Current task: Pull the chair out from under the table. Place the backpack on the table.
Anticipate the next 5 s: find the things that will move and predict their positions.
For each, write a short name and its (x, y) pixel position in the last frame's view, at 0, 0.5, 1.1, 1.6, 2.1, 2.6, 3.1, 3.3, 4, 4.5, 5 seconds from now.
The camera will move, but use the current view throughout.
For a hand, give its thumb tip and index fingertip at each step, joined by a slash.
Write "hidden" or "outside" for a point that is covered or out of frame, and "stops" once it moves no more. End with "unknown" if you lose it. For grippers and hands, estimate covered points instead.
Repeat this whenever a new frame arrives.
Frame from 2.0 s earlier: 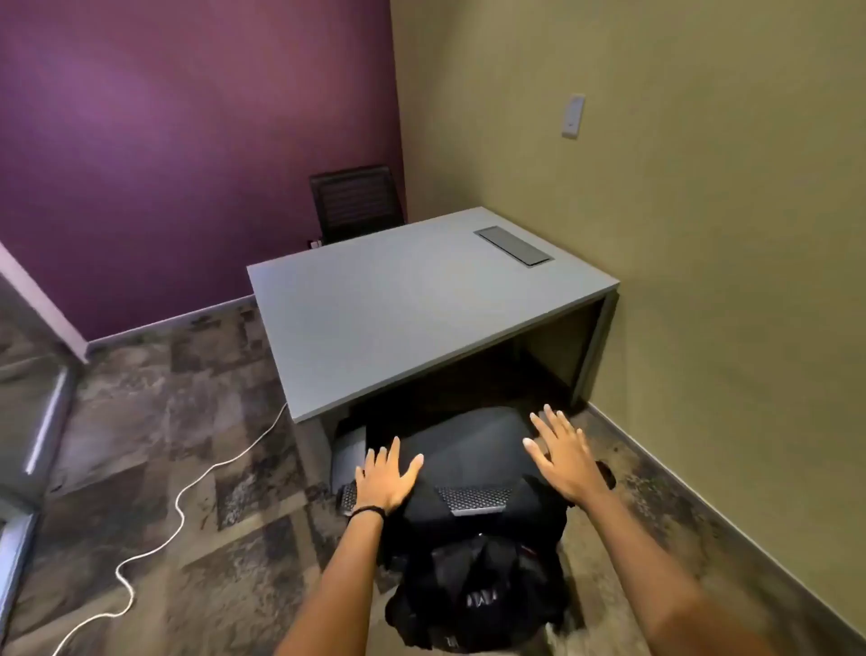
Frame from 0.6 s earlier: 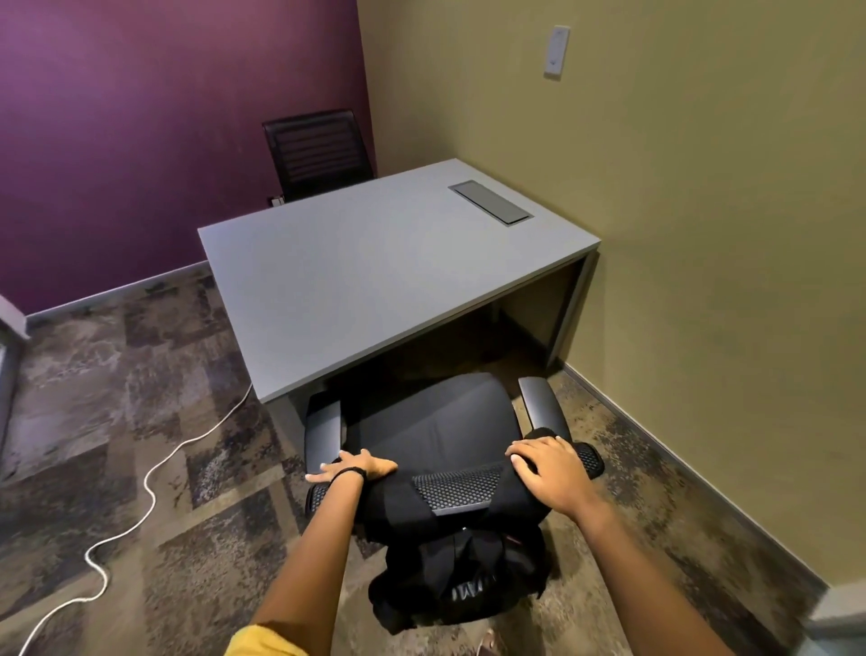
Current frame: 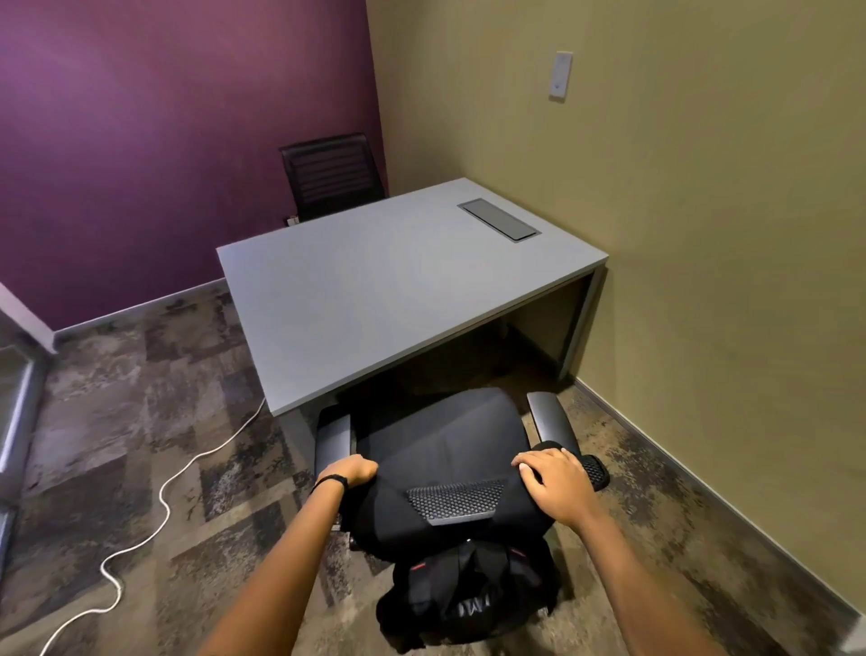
black backpack: (468, 590) (468, 590) (474, 600) (477, 598) (502, 602) (509, 591) (516, 590) (544, 584) (686, 541) (703, 379) (665, 229)
left hand: (369, 468)/(363, 474) (338, 478)/(330, 469) (328, 489)/(317, 475) (322, 506)/(305, 494) (440, 573)/(412, 546) (497, 581)/(468, 531) (499, 565)/(498, 534) (545, 538)/(540, 507) (715, 466)/(719, 461) (719, 307)/(719, 305) (666, 161)/(664, 161)
right hand: (524, 465)/(513, 466) (525, 463)/(525, 474) (524, 461)/(524, 475) (517, 461)/(515, 474) (519, 455)/(513, 471) (524, 456)/(516, 468) (532, 449)/(539, 471) (564, 432)/(575, 453) (750, 505)/(740, 454) (756, 329)/(744, 303) (707, 160)/(692, 164)

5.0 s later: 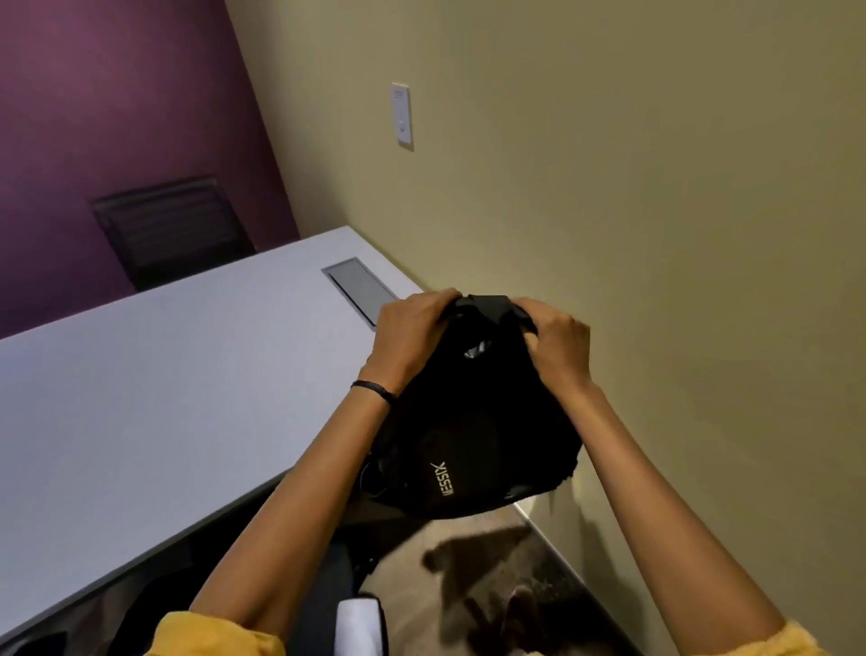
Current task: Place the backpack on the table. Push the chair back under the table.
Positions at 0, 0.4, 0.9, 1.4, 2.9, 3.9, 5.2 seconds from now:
black backpack: (471, 413) (409, 306) (387, 257) (395, 267) (413, 268) (416, 262) (393, 310)
left hand: (454, 306)/(457, 300) (375, 193)/(377, 191) (361, 141)/(360, 138) (378, 175)/(377, 168) (418, 223)/(383, 201) (446, 230)/(440, 229) (291, 554)/(293, 539)
right hand: (511, 315)/(507, 303) (430, 204)/(426, 199) (405, 156)/(401, 149) (410, 182)/(411, 182) (451, 194)/(445, 168) (453, 206)/(447, 177) (366, 479)/(341, 476)

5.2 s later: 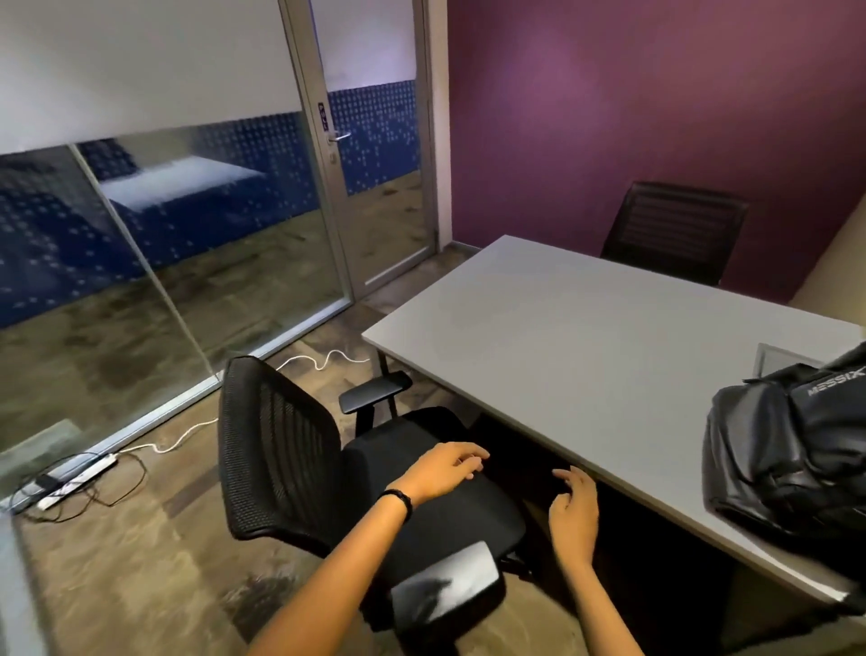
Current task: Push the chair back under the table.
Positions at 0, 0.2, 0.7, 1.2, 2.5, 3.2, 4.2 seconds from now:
black mesh office chair with armrests: (372, 487) (372, 487) (357, 504) (340, 492) (336, 468) (317, 458) (347, 455)
left hand: (482, 459)/(492, 457) (374, 461)/(387, 458) (228, 494)/(247, 481) (216, 454)/(236, 440) (257, 403)/(270, 412) (218, 392)/(235, 407) (266, 382)/(282, 394)
right hand: (567, 498)/(556, 474) (464, 508)/(450, 486) (228, 520)/(251, 488) (211, 478)/(261, 452) (228, 411)/(268, 434) (246, 450)/(241, 471) (286, 439)/(281, 456)

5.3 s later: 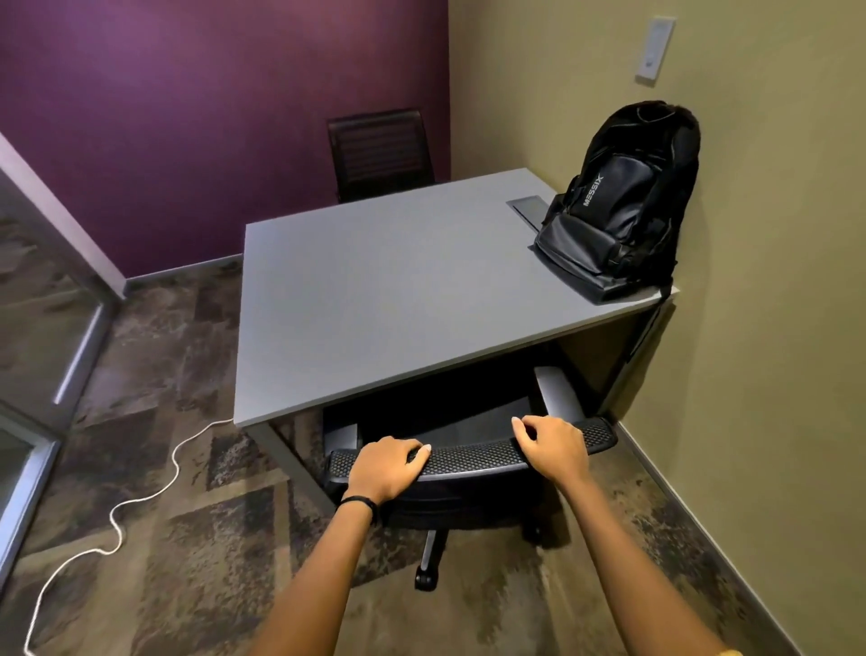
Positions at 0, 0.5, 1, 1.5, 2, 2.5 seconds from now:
black mesh office chair with armrests: (463, 449) (488, 425) (488, 401) (494, 371) (498, 348) (509, 345)
left hand: (430, 443)/(427, 451) (449, 418)/(446, 421) (452, 391)/(448, 393) (467, 364)/(460, 354) (471, 336)/(464, 345) (477, 332)/(469, 343)
right hand: (517, 418)/(529, 440) (523, 388)/(536, 408) (520, 362)/(536, 381) (529, 329)/(539, 346) (529, 309)/(544, 320) (534, 307)/(547, 323)

